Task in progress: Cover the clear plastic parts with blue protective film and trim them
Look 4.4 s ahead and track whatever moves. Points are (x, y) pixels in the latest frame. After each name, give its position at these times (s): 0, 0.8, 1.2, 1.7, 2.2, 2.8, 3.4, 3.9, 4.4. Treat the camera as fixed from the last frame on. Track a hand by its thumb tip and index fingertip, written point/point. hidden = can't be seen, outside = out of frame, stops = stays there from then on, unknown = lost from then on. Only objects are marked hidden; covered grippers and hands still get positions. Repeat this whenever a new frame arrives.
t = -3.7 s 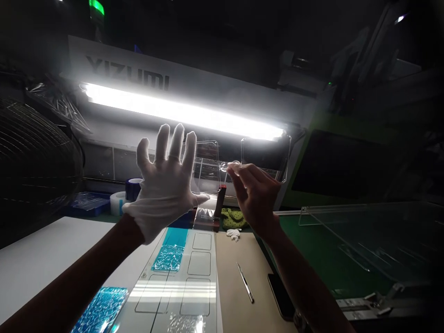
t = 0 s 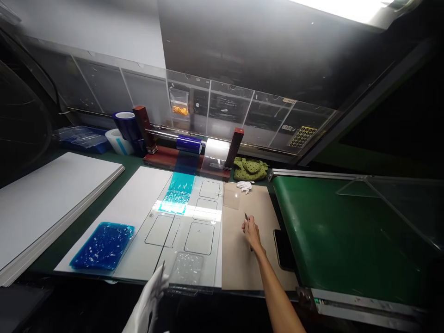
clear plastic panel: hidden outside outside outside (165, 312) (183, 282) (199, 240) stops
slim trimming knife: (248, 227) outside outside outside (259, 249) stops
small clear film piece: (232, 201) (232, 201) (232, 201) (232, 201) (232, 201) (232, 201) (232, 201) (225, 193) (241, 212)
left hand: (168, 318)/(157, 266) outside/(169, 317) outside/(179, 324) outside/(183, 282) (144, 285)/(189, 294) (159, 269)/(195, 273) (127, 309)/(165, 302) (115, 326)/(153, 311) unknown

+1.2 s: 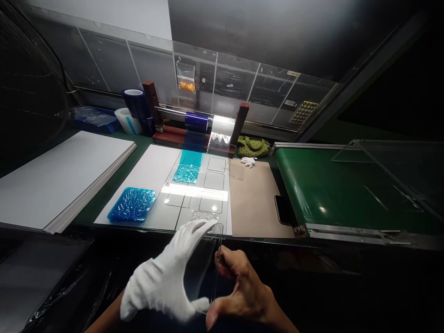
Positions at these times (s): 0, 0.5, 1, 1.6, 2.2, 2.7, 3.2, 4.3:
clear plastic panel: (206, 266) (205, 244) (193, 239) (203, 225) (211, 203) stops
clear plastic panel: (202, 266) (204, 243) hidden hidden hidden hidden hidden (200, 231)
slim trimming knife: (222, 259) (249, 252) (262, 210) stops
small clear film piece: (237, 170) (237, 170) (237, 170) (237, 170) (237, 170) (231, 167) (246, 178) (219, 225)
left hand: (212, 300)/(214, 221) (208, 261)/(211, 205) (177, 216)/(211, 226) (185, 212)/(213, 217) (164, 237)/(191, 237) (154, 252)/(179, 249) unknown
right hand: outside/(221, 277) (237, 271)/(250, 253) (235, 215)/(241, 196) (205, 227)/(209, 193) (205, 207)/(207, 186) (230, 166)/(231, 162) (245, 168)/(244, 171) (221, 219)/(217, 227)

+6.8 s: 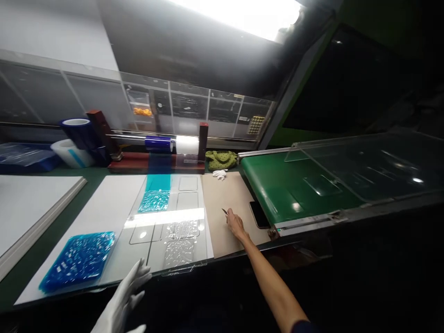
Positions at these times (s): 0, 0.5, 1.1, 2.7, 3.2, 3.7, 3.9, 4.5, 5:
clear plastic panel: (135, 291) (170, 312) (159, 328) (137, 316) (173, 270) (190, 248) (175, 246) (165, 244) (179, 227)
slim trimming knife: (229, 216) (200, 289) (191, 292) (229, 245) (272, 257) (240, 239) (236, 227) (230, 221) (230, 221)
left hand: (149, 313)/(141, 260) outside/(175, 255) outside/(173, 261) (119, 322)/(188, 283) unknown
right hand: (226, 216)/(226, 216) outside/(194, 309) outside/(185, 315) (221, 242)/(218, 239) (271, 260)/(265, 245) (242, 238)/(238, 238) (233, 224)/(231, 222) (167, 271)/(177, 227) (181, 237)/(183, 206)

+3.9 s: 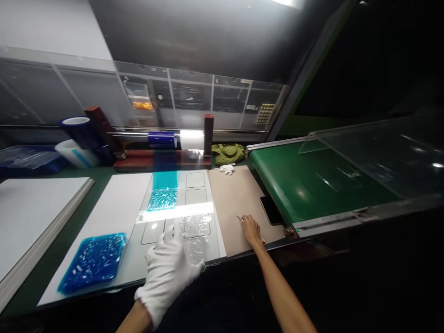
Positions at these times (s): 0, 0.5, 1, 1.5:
clear plastic panel: (186, 252) (175, 249) (188, 229) (194, 201)
left hand: (198, 254)/(178, 220) (179, 241)/(165, 221) (178, 238)/(145, 221) (164, 262)/(123, 265)
right hand: (244, 221)/(241, 220) (180, 276)/(187, 231) (191, 239)/(191, 207) (202, 206)/(197, 187)

